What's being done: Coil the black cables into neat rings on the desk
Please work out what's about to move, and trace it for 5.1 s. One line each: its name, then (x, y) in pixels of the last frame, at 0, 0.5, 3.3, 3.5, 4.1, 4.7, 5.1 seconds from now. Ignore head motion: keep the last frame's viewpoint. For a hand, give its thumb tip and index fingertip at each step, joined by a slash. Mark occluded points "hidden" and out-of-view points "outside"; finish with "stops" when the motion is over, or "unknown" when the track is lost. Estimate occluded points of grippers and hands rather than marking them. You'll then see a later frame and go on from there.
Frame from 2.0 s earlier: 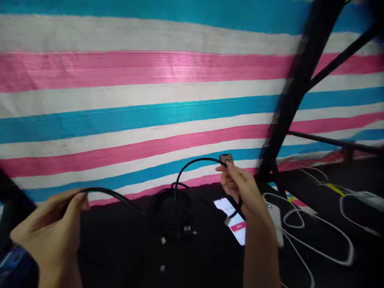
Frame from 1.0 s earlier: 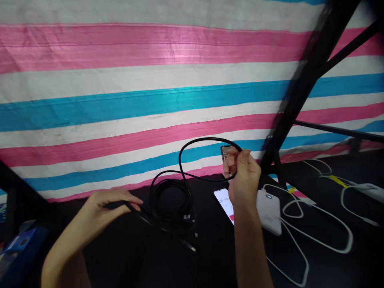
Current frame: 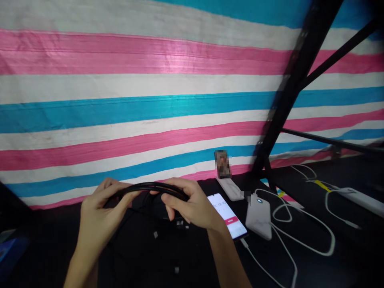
thick black cable: (150, 187) (171, 164) (143, 187) (142, 190) (148, 175) (171, 154) (179, 141)
left hand: (138, 188)/(138, 186) (147, 191)/(148, 176) unknown
right hand: (161, 193)/(150, 188) (208, 162)/(194, 158) (167, 177)/(151, 179) (176, 168)/(165, 170) (156, 182)/(146, 178) (194, 164)/(186, 166) (215, 163)/(203, 159)

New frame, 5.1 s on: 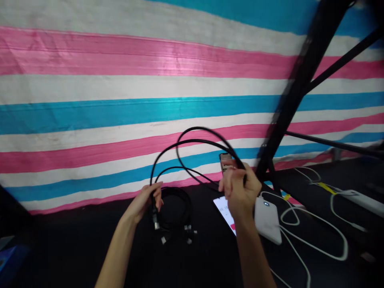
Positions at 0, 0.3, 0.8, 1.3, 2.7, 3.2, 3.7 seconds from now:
thick black cable: (192, 144) (148, 184) (138, 203) (171, 203) (157, 177) (167, 196) (157, 189)
left hand: (165, 182)/(161, 197) (139, 173)/(147, 170) (90, 177)/(132, 160) (153, 184)/(168, 182) (143, 184)/(135, 168) (162, 194)/(166, 182) (138, 182)/(141, 192)
right hand: (234, 168)/(219, 163) (185, 190)/(170, 191) (173, 189)/(164, 194) (189, 171)/(179, 167) (194, 168)/(182, 170) (179, 205)/(167, 208) (178, 177)/(176, 182)

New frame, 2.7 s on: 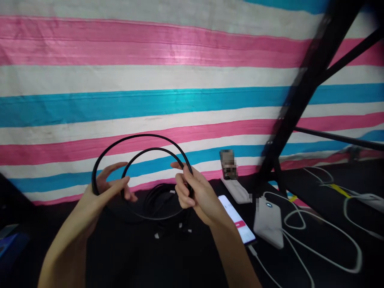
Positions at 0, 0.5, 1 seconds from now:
thick black cable: (144, 172) (152, 193) (144, 185)
left hand: (130, 179)/(125, 163) (150, 190)/(154, 177) (123, 177)/(126, 187)
right hand: (183, 164)/(171, 166) (162, 202)/(150, 205) (168, 173)/(167, 179)

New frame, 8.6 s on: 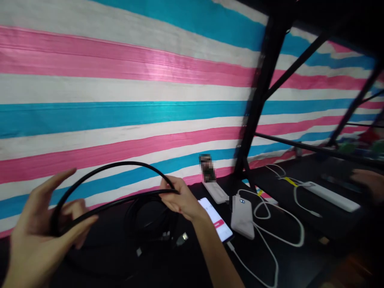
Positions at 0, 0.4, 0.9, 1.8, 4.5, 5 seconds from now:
thick black cable: (114, 203) (103, 218) (108, 206) outside outside outside
left hand: (100, 212)/(75, 171) (73, 202)/(69, 172) (74, 194)/(87, 194) outside unknown
right hand: (156, 196)/(163, 194) (143, 190)/(139, 173) (152, 182)/(156, 201) (155, 271)/(150, 281) (191, 281)/(182, 281) (184, 276)/(178, 276)

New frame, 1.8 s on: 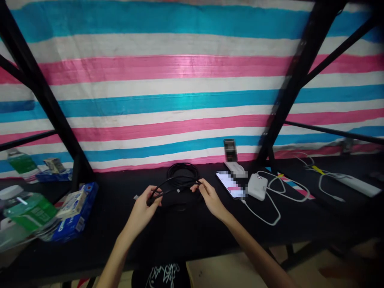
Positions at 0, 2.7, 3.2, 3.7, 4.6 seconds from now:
thick black cable: (173, 190) (199, 209) (196, 216) (189, 227) (196, 227)
right hand: (199, 182)/(195, 188) (216, 200)/(210, 199) (211, 199)/(207, 200) (205, 222)/(200, 218) (213, 247)/(206, 225)

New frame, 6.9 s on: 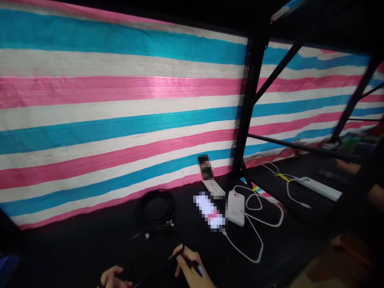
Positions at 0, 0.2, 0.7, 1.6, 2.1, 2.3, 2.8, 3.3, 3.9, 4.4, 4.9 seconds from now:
thick black cable: (153, 260) (155, 267) (146, 276) (157, 284) (157, 282) (157, 285) (167, 280) (165, 271) (159, 283) (157, 275) (158, 279)
right hand: (177, 252)/(171, 257) (179, 244)/(173, 266) (174, 261)/(173, 262) (183, 249)/(182, 255) (181, 253)/(180, 257) (183, 250)/(179, 257) (195, 247)/(188, 243) (197, 245)/(191, 241) (197, 243)/(189, 239) (193, 246)/(182, 244) (189, 247)/(180, 251)

